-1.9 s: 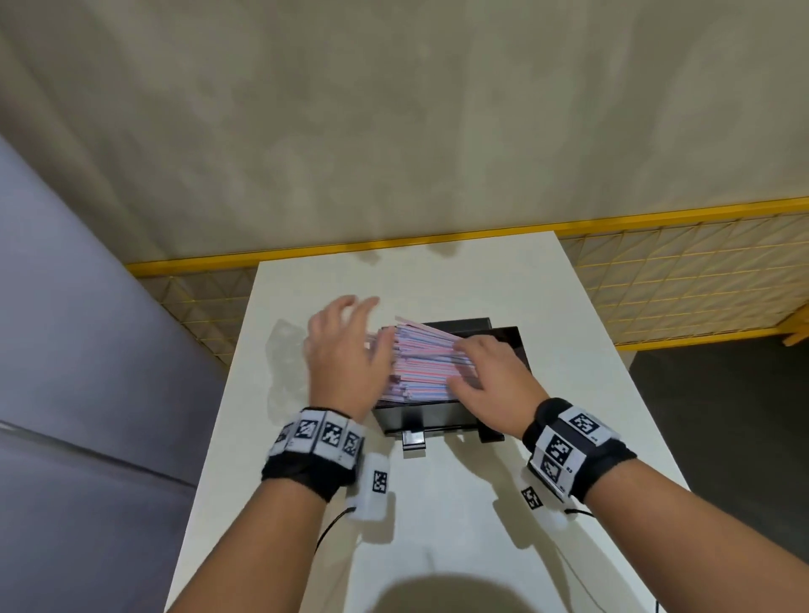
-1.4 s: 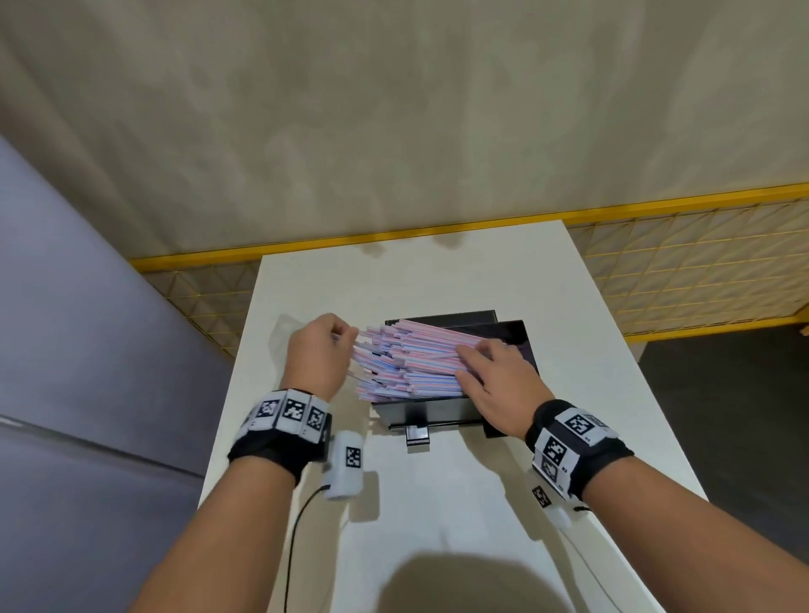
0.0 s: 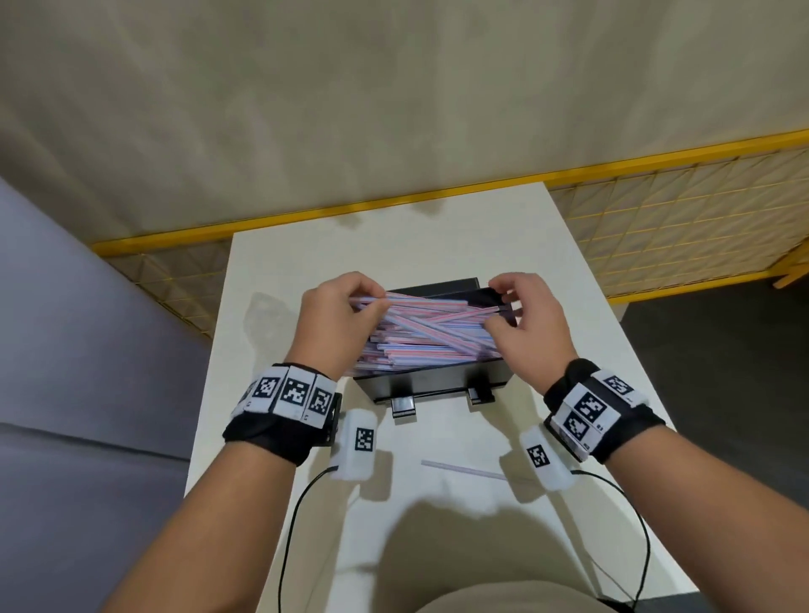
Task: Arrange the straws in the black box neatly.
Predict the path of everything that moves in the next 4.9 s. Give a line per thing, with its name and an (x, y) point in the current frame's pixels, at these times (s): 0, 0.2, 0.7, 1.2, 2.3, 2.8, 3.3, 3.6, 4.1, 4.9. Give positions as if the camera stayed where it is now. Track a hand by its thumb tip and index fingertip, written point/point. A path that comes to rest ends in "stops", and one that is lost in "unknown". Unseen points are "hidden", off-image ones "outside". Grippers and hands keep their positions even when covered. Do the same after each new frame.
bunch of pink and blue striped straws: (430, 332) (417, 332) (407, 333) (422, 336) (444, 322) (412, 329) (413, 327) (425, 329) (429, 328) (426, 339)
left hand: (382, 300)/(382, 301) (410, 319)/(411, 315) (370, 301)/(362, 301) (269, 257)/(279, 256) (433, 384)/(441, 283) (431, 319)/(427, 326) (426, 322)/(428, 309) (428, 388)/(427, 307) (428, 382)/(422, 309) (412, 360)/(419, 312)
right hand: (492, 318)/(488, 288) (435, 346)/(427, 310) (453, 334)/(447, 320) (514, 465)/(501, 457) (446, 390)/(439, 366) (429, 398)/(427, 378) (426, 401)/(429, 385) (442, 383)/(437, 358) (438, 388)/(435, 376) (454, 382)/(440, 383)

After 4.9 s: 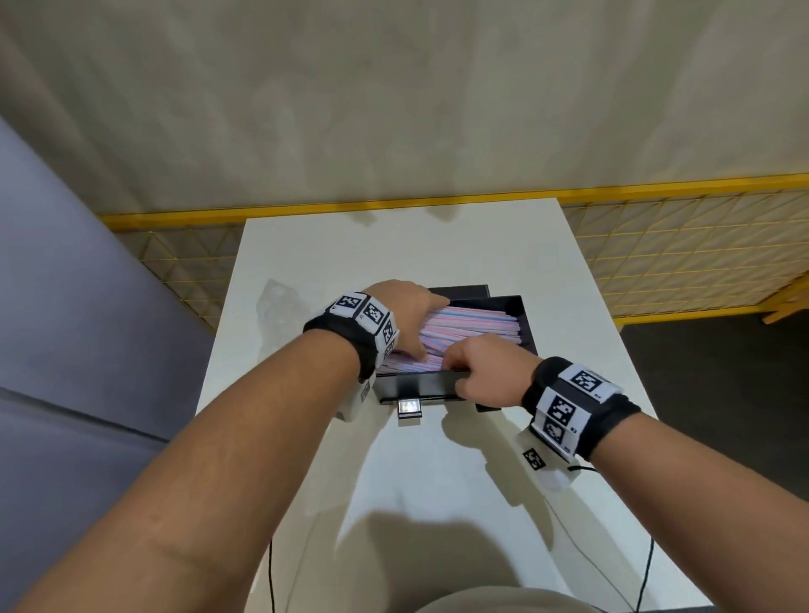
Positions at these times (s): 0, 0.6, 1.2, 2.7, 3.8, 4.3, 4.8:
left hand: (425, 358)/(435, 312) (421, 387)/(454, 293) (426, 369)/(451, 292) (445, 394)/(439, 304) (400, 323)/(371, 298) (371, 293)/(355, 283) (364, 318)/(368, 315)
right hand: (467, 383)/(453, 383) (442, 387)/(451, 390) (424, 420)/(428, 402) (475, 398)/(484, 388) (467, 367)/(476, 319) (466, 366)/(471, 332) (466, 363)/(470, 324)

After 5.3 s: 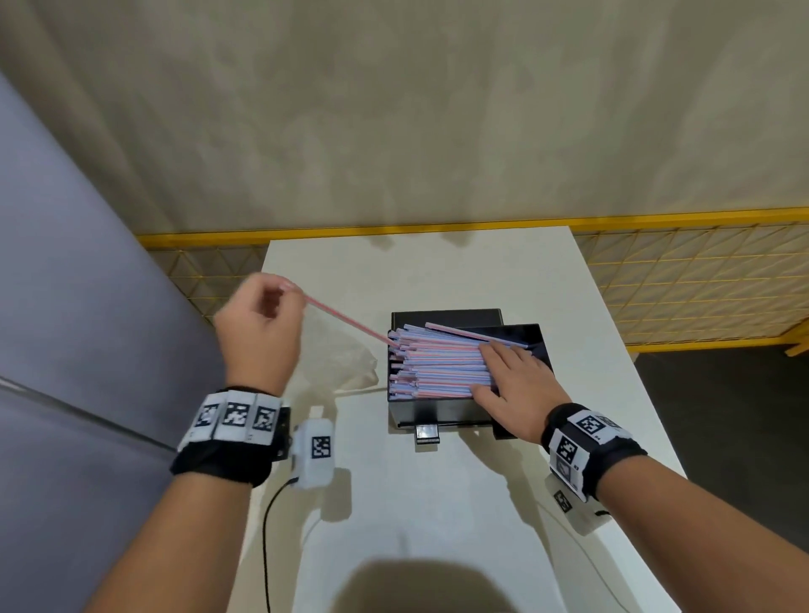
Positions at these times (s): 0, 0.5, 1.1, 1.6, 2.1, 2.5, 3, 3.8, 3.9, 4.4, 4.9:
bunch of pink and blue striped straws: (451, 363) (462, 363) (471, 353) (468, 354) (472, 357) (468, 360) (460, 364) (464, 361) (462, 361) (461, 354) (460, 345)
single red striped straw: (339, 316) (459, 348) hidden hidden hidden hidden hidden hidden hidden hidden hidden
left hand: (290, 291)/(299, 294) (396, 337)/(400, 333) (452, 378)/(458, 317) (453, 361)/(454, 318) (449, 377)/(459, 329) (457, 408)/(443, 340) (461, 403)/(433, 335) (457, 361)/(430, 333) (453, 366)/(423, 341) (460, 379)/(435, 329) (454, 381)/(433, 338)
right hand: (477, 384)/(483, 347) (527, 376)/(518, 343) (462, 419)/(469, 411) (454, 412)/(460, 409) (452, 407)/(455, 393) (473, 411)/(466, 384) (453, 408)/(463, 354) (459, 397)/(473, 348) (460, 387)/(473, 342) (458, 379)/(479, 384) (440, 375)/(468, 387)

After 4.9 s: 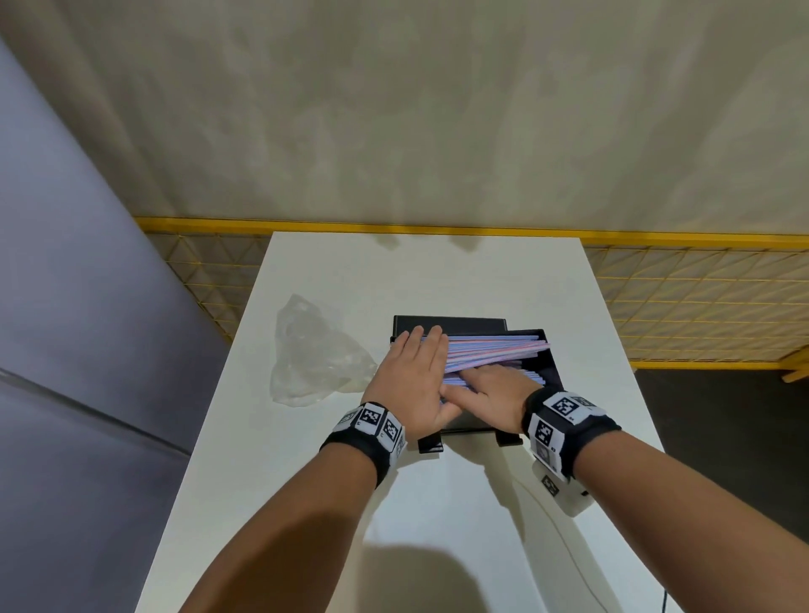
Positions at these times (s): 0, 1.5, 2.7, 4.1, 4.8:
bunch of pink and blue striped straws: (465, 358) (475, 357) (467, 373) stops
left hand: (457, 395)/(437, 347) (454, 393)/(440, 342) (376, 355)/(384, 328) (442, 413)/(418, 316) (447, 409)/(418, 320)
right hand: (444, 389)/(471, 402) (447, 380)/(443, 374) (563, 335)/(563, 337) (452, 394)/(463, 371) (448, 394)/(469, 391)

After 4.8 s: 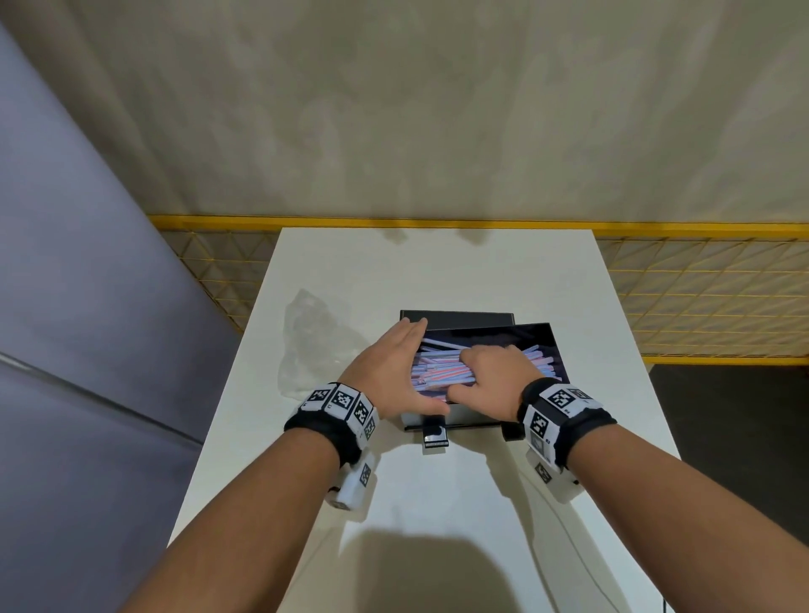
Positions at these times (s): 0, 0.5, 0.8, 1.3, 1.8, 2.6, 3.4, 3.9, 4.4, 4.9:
left hand: (449, 404)/(421, 314) (449, 404)/(424, 316) (448, 404)/(419, 316) (450, 405)/(421, 316) (450, 403)/(421, 316) (450, 405)/(429, 326) (448, 403)/(432, 333) (450, 407)/(430, 336) (417, 360)/(420, 350) (417, 354)/(420, 336)
right hand: (451, 389)/(472, 386) (452, 389)/(471, 382) (450, 389)/(454, 353) (445, 390)/(471, 386) (444, 392)/(467, 390) (443, 392)/(464, 386) (440, 389)/(440, 363) (442, 391)/(454, 380) (434, 389)/(463, 385) (433, 388)/(454, 380)

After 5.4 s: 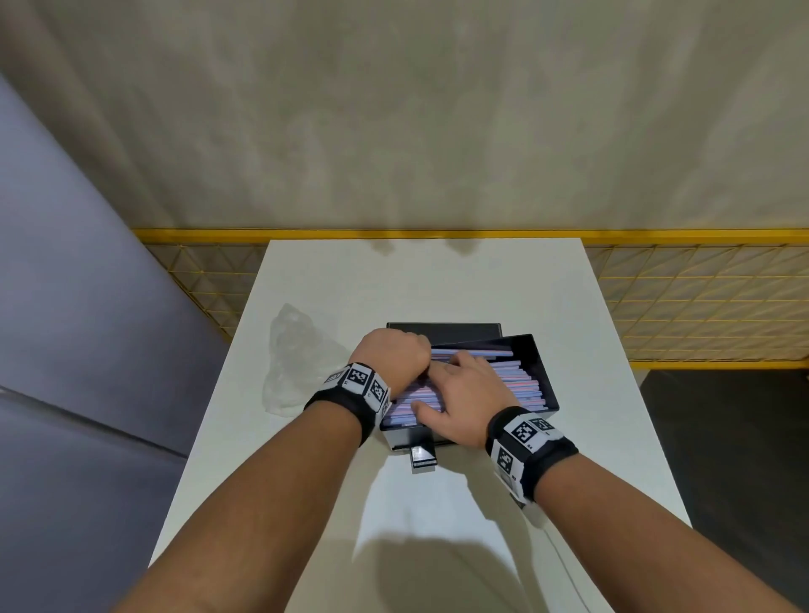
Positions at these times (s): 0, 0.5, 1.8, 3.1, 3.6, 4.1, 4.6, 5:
bunch of pink and blue striped straws: (463, 389) (459, 389) (463, 389) (459, 397) (454, 395) (454, 390) (466, 384) (470, 369)
single blue striped straw: hidden hidden hidden hidden (424, 354) (451, 362) hidden hidden
left hand: (401, 357)/(409, 347) (391, 349)/(397, 349) (430, 406)/(404, 372) (398, 354)/(399, 350) (388, 336)/(380, 342) (372, 364)/(381, 357) (467, 432)/(450, 340) (459, 419)/(450, 340)
right hand: (416, 404)/(425, 385) (447, 373)/(451, 348) (438, 404)/(451, 387) (435, 406)/(431, 374) (455, 376)/(454, 358) (533, 394)/(528, 383) (472, 452)/(480, 446) (454, 441)/(465, 428)

